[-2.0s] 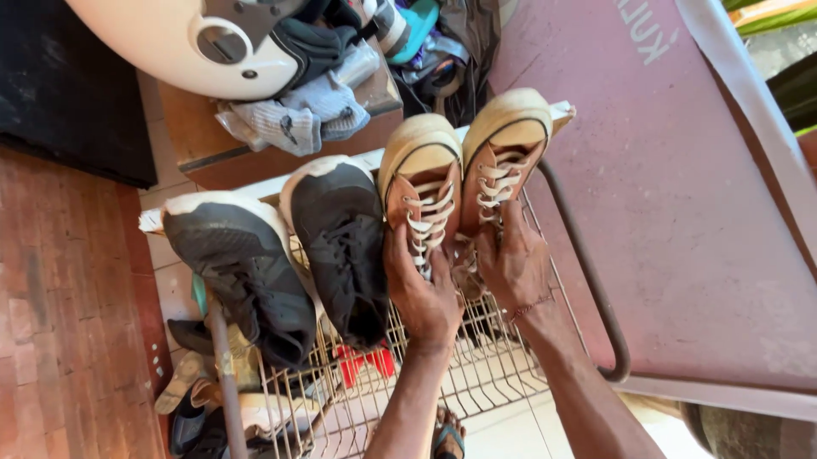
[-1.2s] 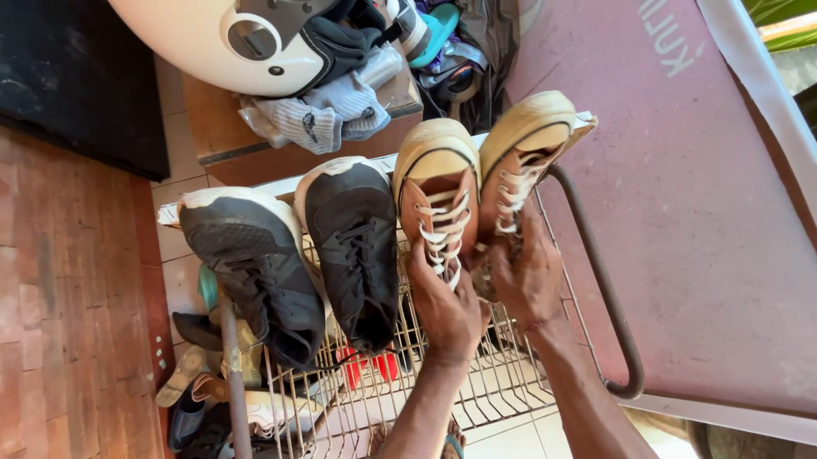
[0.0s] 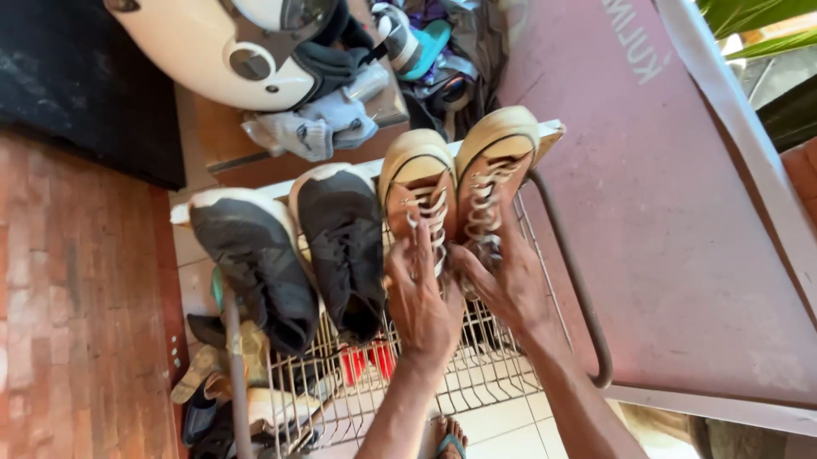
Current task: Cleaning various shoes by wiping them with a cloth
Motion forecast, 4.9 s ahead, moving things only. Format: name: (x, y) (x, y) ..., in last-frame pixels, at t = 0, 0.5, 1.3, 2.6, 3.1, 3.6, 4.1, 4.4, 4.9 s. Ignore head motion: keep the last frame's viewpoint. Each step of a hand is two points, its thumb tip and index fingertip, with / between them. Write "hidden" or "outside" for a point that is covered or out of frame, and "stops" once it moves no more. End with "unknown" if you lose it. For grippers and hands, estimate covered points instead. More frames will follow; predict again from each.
brown canvas sneaker with white laces: (419, 210) (421, 209) (414, 202) (430, 195) (434, 197) (456, 210) stops
brown canvas sneaker with white laces: (492, 185) (497, 181) (504, 188) (506, 166) (512, 168) (535, 184) stops
checkered cloth: (466, 274) hidden hidden (498, 257) (495, 292) (465, 340) (440, 350) (419, 382) outside
left hand: (445, 271)/(417, 215) (455, 295)/(403, 240) (517, 167)/(516, 106) (489, 237)/(465, 195) (459, 279)/(449, 240) (430, 331)/(394, 285) (401, 340)/(371, 284) (387, 389)/(360, 322) outside
right hand: (455, 254)/(490, 190) (478, 267)/(478, 217) (477, 269)/(480, 237) (480, 254)/(502, 197) (469, 289)/(483, 239) (478, 324)/(480, 295) (456, 326)/(449, 298) (444, 345)/(403, 333) outside

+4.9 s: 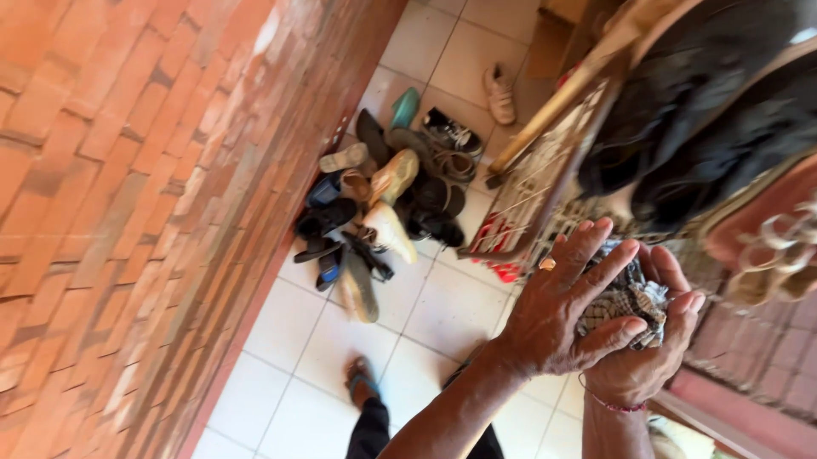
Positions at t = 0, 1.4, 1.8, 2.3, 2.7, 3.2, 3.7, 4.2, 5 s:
checkered cloth: (622, 300) (432, 207) (431, 201) (430, 214) (430, 222) (433, 229) (428, 217) (424, 271) hidden
grey-green loafer: (411, 147) (411, 147) (411, 147) (418, 180) (417, 186) (420, 193) (430, 177) (423, 193) (597, 139)
left hand: (638, 325)/(628, 249) (422, 213)/(420, 182) (423, 203)/(424, 187) (418, 212)/(420, 192) (413, 219)/(417, 197) (413, 219)/(414, 200) (414, 201)/(411, 184) (403, 251)/(404, 217) (488, 306)/(443, 204)
right hand: (698, 305)/(656, 259) (441, 202)/(444, 189) (433, 193)/(435, 185) (428, 201)/(437, 188) (432, 204)/(444, 197) (431, 212)/(442, 208) (427, 191)/(434, 188) (433, 227)/(449, 217) (466, 408)/(472, 374)

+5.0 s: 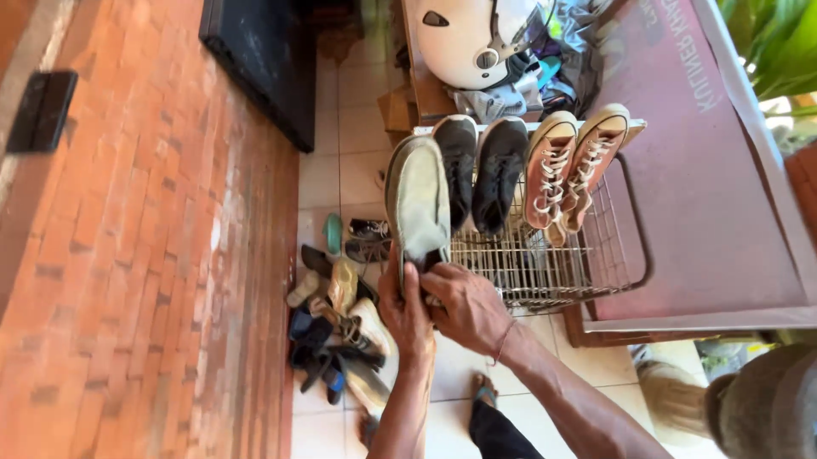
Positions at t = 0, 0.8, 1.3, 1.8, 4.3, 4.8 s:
checkered cloth: hidden (478, 247) (468, 250) (455, 287) (435, 150) (393, 245)
grey-green loafer: (420, 217) (415, 199) (395, 209) (430, 195) (394, 250) (371, 276)
black sock: hidden (447, 262) (429, 298) stops
left hand: (410, 266)/(391, 247) (399, 231)/(386, 218) (377, 232)/(377, 229) (417, 242)/(413, 235) (373, 242)/(408, 218) (427, 274)/(424, 277)
right hand: (428, 310)/(425, 298) (477, 252)/(463, 238) (457, 233)/(459, 211) (429, 252)/(449, 241) (438, 175)/(427, 151) (394, 244)/(374, 225)

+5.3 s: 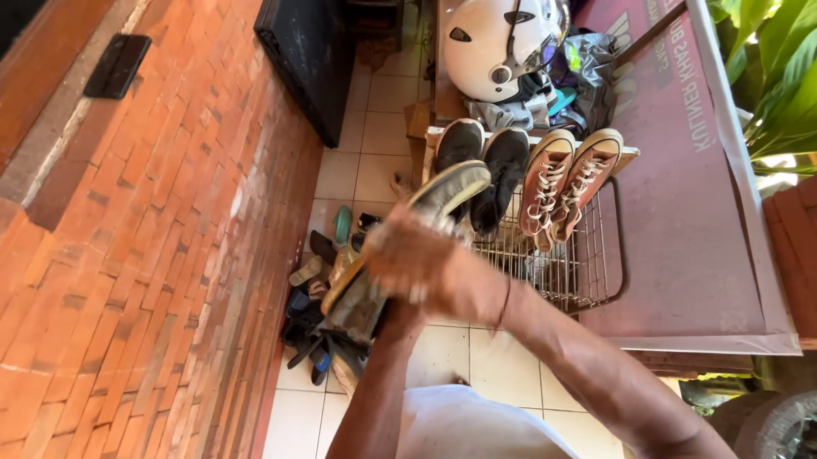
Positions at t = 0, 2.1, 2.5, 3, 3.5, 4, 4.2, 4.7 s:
checkered cloth: (415, 255) (397, 149) (406, 153) (426, 158) (413, 175) (418, 165) (434, 221) (449, 243)
grey-green loafer: (398, 242) (402, 227) (409, 231) (412, 221) (403, 223) (412, 219) (396, 190) (379, 172)
left hand: (440, 267)/(438, 264) (352, 229)/(384, 211) (369, 227)/(385, 215) (370, 222)/(378, 212) (370, 213)/(385, 201) (378, 205)/(393, 194) (369, 192)/(382, 192) (351, 193)/(375, 181)
right hand: (423, 230)/(390, 228) (416, 149)/(408, 122) (446, 170)/(409, 123) (434, 156)/(424, 120) (414, 185)/(402, 154) (429, 169)/(416, 129) (413, 244)/(409, 215) (430, 256)/(453, 210)

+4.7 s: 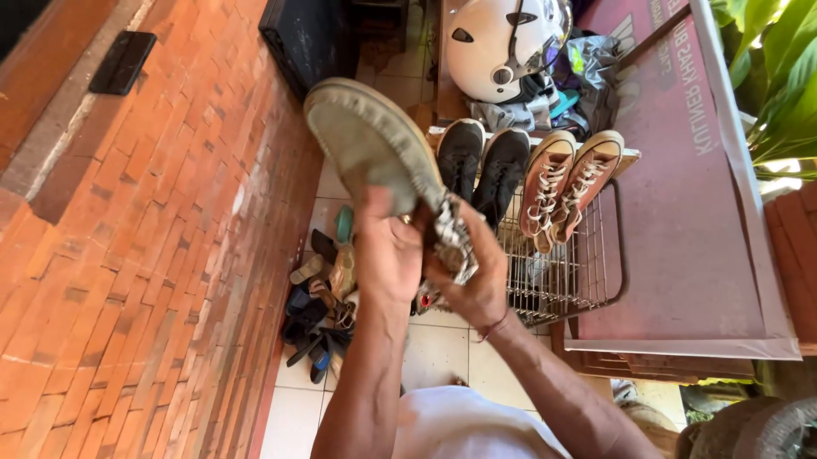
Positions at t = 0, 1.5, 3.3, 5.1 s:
checkered cloth: (451, 240) (427, 242) (479, 268) (656, 339)
grey-green loafer: (380, 166) (366, 200) (460, 200) (548, 378)
left hand: (352, 186)/(377, 175) (353, 232)/(383, 189) (430, 227)/(481, 219) (527, 355)/(573, 403)
right hand: (431, 253)/(456, 206) (408, 260)/(391, 221) (498, 251)/(503, 208) (675, 316)/(679, 285)

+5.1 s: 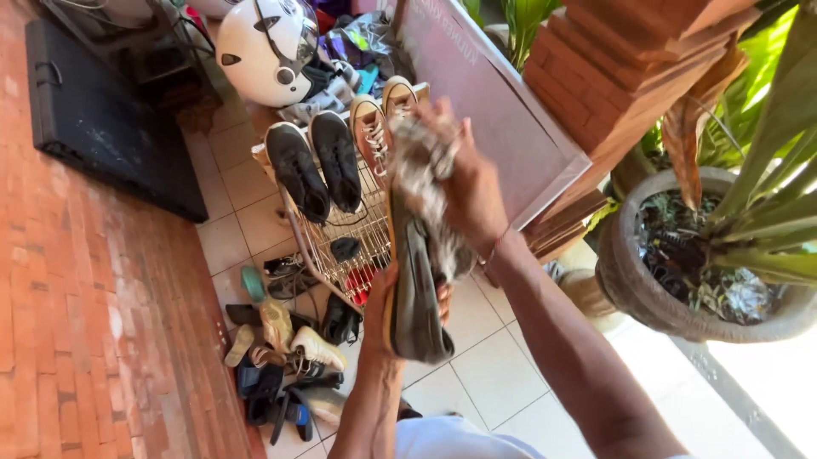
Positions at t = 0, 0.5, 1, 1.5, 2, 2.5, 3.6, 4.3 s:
checkered cloth: (425, 185) (456, 257) (408, 322) (405, 282) (409, 319) (347, 290) hidden (290, 256)
grey-green loafer: (414, 268) (384, 223) (377, 231) (387, 233) (375, 235) (320, 244) (247, 221) (243, 218)
left hand: (388, 262)/(443, 273) (367, 263)/(389, 245) (358, 274)/(416, 254) (387, 271)/(389, 243) (377, 264)/(385, 241) (323, 269)/(347, 249) (234, 253)/(291, 232) (241, 221)/(265, 220)
right hand: (422, 161)/(410, 138) (481, 251)/(455, 220) (402, 316)/(409, 322) (407, 282)/(401, 285) (396, 278)/(406, 296) (359, 275)/(345, 265) (320, 262)/(309, 258) (304, 290)/(331, 283)

